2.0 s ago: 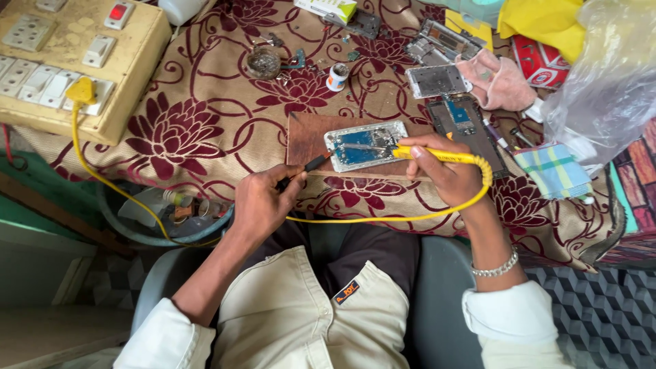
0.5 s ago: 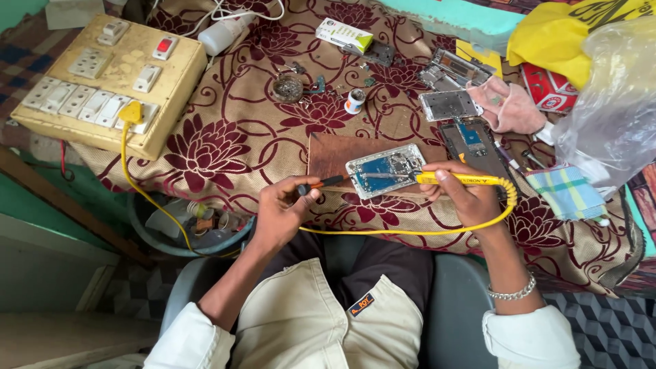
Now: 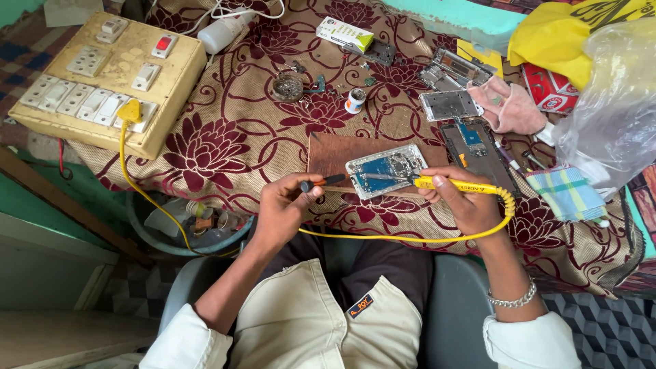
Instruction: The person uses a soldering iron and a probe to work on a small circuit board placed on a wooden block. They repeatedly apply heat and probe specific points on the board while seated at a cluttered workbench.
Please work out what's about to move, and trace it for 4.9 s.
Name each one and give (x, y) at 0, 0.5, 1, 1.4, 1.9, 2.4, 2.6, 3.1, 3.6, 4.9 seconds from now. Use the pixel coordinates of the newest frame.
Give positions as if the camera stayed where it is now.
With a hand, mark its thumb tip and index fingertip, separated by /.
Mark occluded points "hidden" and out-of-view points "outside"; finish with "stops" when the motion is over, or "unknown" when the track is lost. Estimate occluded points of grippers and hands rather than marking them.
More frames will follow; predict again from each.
yellow soldering iron: (439, 183) (439, 185) (438, 185) (436, 184) (438, 183) (437, 182) (441, 182) (437, 183) (436, 182) (419, 184)
black and orange probe: (324, 181) (322, 182) (323, 183) (322, 182) (323, 182) (317, 180) (317, 180) (317, 179) (318, 179) (313, 173)
left hand: (322, 191)/(323, 179) (318, 189)/(321, 178) (320, 190)/(321, 180) (317, 189)/(317, 180) (319, 189)/(319, 179) (314, 187)/(313, 177) (313, 186)/(312, 174) (314, 185)/(312, 175) (315, 186)/(313, 176) (308, 180)/(309, 169)
right hand: (438, 178)/(425, 173) (437, 180)/(424, 174) (436, 181)/(424, 175) (434, 179)/(422, 172) (436, 179)/(423, 172) (436, 178)/(423, 172) (440, 177)/(427, 172) (435, 177)/(424, 173) (435, 176)/(423, 172) (410, 186)/(403, 168)

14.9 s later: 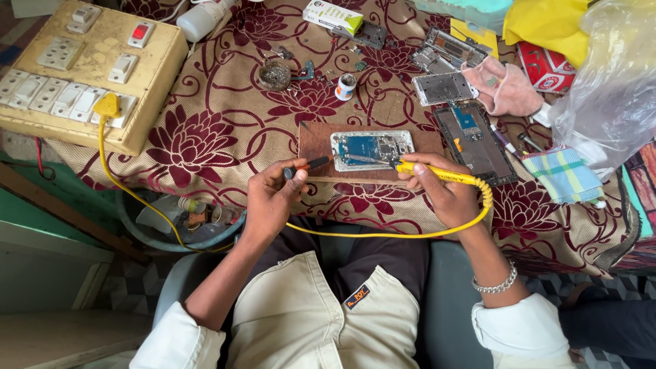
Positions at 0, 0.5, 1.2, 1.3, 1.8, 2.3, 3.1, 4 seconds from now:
black and orange probe: (310, 165) (313, 170) (321, 175) (323, 175) (319, 172) stops
left hand: (305, 173)/(306, 161) (313, 179)/(311, 166) (322, 184)/(323, 171) (323, 185)/(323, 171) (319, 182)/(320, 167) stops

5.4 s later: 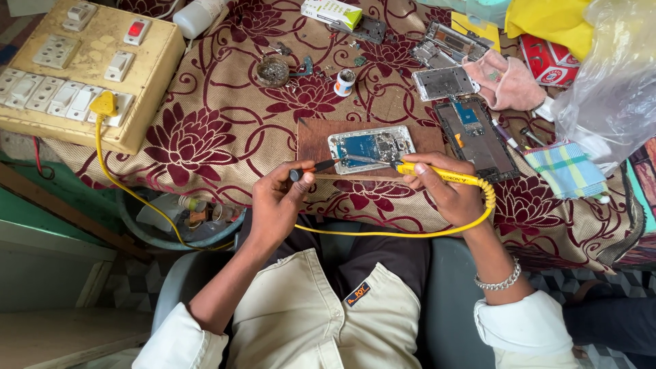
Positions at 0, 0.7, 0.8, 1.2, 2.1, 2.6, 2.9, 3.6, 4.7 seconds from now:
right hand: (419, 166)/(406, 158) (417, 174)/(405, 163) (417, 176)/(404, 164) (416, 178)/(403, 166) (415, 177)/(403, 165) (418, 172)/(404, 162) (420, 173)/(406, 162) (426, 169)/(408, 163) (440, 151)/(417, 151)

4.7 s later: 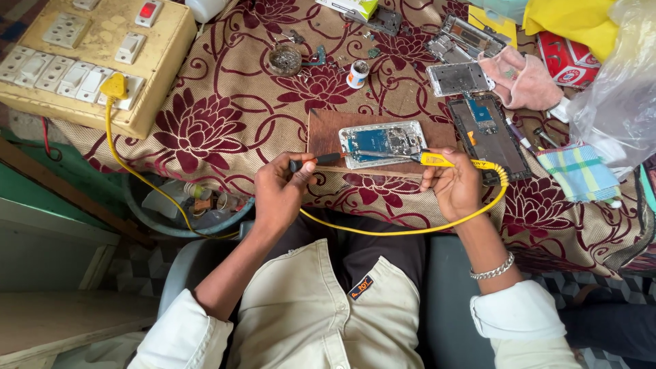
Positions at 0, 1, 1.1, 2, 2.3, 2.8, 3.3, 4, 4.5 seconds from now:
right hand: (450, 147)/(427, 146) (466, 138)/(425, 146) (465, 138)/(425, 148) (469, 138)/(427, 150) stops

